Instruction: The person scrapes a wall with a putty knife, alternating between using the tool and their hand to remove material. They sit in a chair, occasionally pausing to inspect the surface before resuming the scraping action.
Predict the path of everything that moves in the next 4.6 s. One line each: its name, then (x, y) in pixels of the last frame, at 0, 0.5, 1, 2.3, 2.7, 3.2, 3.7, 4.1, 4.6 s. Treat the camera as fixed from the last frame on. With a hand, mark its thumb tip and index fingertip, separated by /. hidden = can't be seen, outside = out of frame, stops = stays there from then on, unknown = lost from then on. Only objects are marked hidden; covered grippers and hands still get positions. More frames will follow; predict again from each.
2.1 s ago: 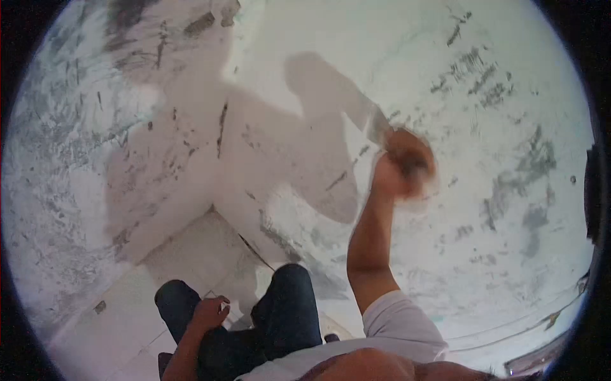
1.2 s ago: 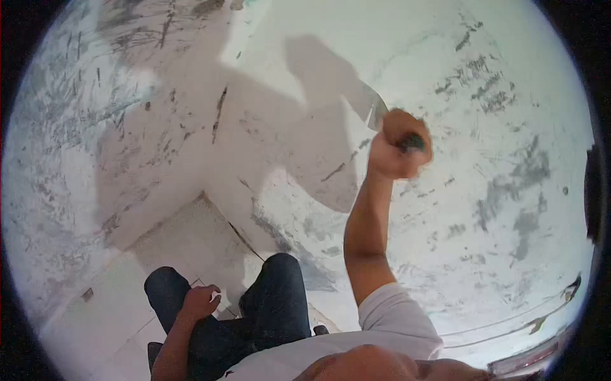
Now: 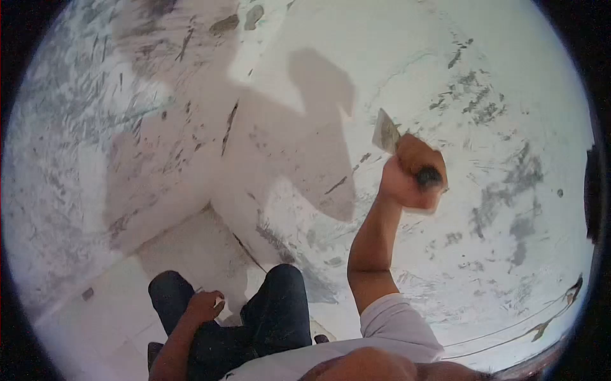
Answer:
metal putty knife with black handle: (402, 149) (235, 250) hidden hidden hidden (376, 186) (373, 160) (376, 150) (398, 178)
white cigarette: (220, 301) hidden hidden hidden hidden (261, 263) (253, 257) (252, 258) (259, 259)
left hand: (224, 304)/(222, 298) (225, 303)/(223, 295) (213, 310)/(211, 307) outside (353, 365)/(346, 361) (255, 261)/(253, 254) (251, 263)/(247, 251) (250, 262)/(246, 251) (256, 262)/(251, 252)
right hand: (421, 156)/(401, 154) (232, 252)/(238, 253) (185, 309)/(186, 309) (234, 299)/(237, 294) (266, 265)/(264, 266) (386, 223)/(378, 211) (391, 190)/(381, 181) (408, 184)/(391, 174) (428, 234)/(412, 214)

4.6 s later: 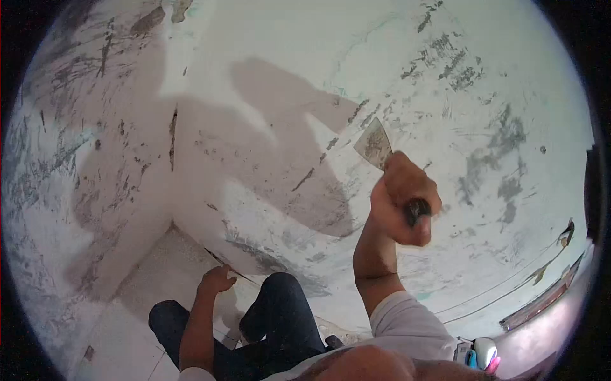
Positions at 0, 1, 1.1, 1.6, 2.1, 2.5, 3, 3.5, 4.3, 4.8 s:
metal putty knife with black handle: (390, 170) (420, 167) (420, 164) (432, 149) (403, 132) (442, 172) (429, 146) (420, 140) (427, 152) (399, 136)
white cigarette: (239, 274) (225, 280) (222, 286) stops
left hand: (236, 279)/(228, 268) (235, 280)/(230, 274) (232, 286)/(228, 281) (229, 291)/(223, 286) (226, 289)/(221, 284) (226, 290)/(221, 285) (227, 289)/(221, 283) (230, 293)/(223, 288) (226, 288)/(220, 282) (231, 292)/(224, 286)
right hand: (440, 233)/(413, 209) (466, 224)/(437, 202) (466, 210)/(435, 192) (454, 177)/(431, 177) (448, 159)/(421, 156) (471, 206)/(446, 184) (477, 209)/(452, 189) (463, 171)/(436, 162) (475, 199)/(441, 174) (429, 156)/(405, 145)

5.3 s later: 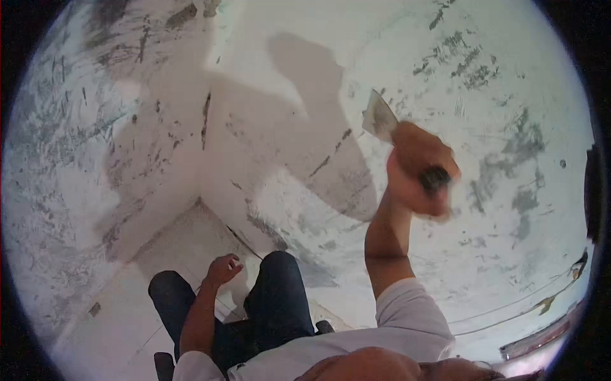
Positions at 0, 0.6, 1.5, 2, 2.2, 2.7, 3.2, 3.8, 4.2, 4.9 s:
metal putty knife with black handle: (400, 141) (406, 140) (394, 134) (404, 138) (405, 137) (377, 120) (392, 143) (369, 125) (366, 110) (236, 250)
right hand: (438, 182)/(415, 159) (444, 174)/(422, 163) (444, 186)/(413, 157) (437, 170)/(410, 151) (434, 163)/(406, 139) (425, 158)/(400, 130) (408, 163)/(392, 152) (417, 157)/(393, 142) (407, 128)/(386, 119) (235, 247)/(241, 248)

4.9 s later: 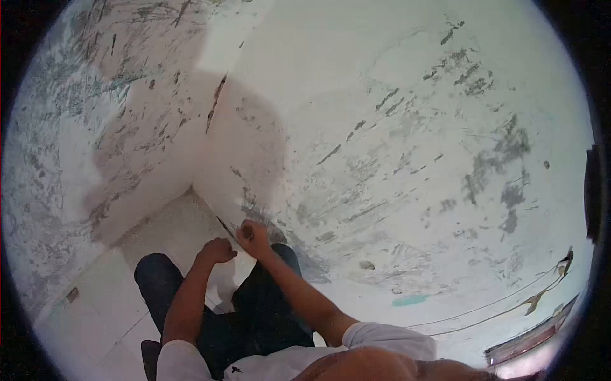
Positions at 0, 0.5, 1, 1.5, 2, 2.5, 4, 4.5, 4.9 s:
metal putty knife with black handle: (239, 231) (235, 263) (236, 245) (253, 247) (307, 219) (359, 127) (374, 117) (364, 116) (344, 93)
left hand: (234, 253)/(227, 250) (240, 261)/(236, 277) (236, 252)/(237, 253) (248, 255)/(251, 256) (295, 242)/(292, 231) (330, 178)/(328, 154) (353, 280)/(364, 230) (353, 293)/(363, 229) (353, 279)/(347, 212)
right hand: (239, 229)/(244, 230) (236, 255)/(238, 256) (234, 263)/(239, 261) (258, 246)/(252, 244) (312, 209)/(315, 200) (364, 115)/(373, 112) (373, 103)/(376, 101) (369, 97)/(369, 97) (349, 75)/(357, 75)

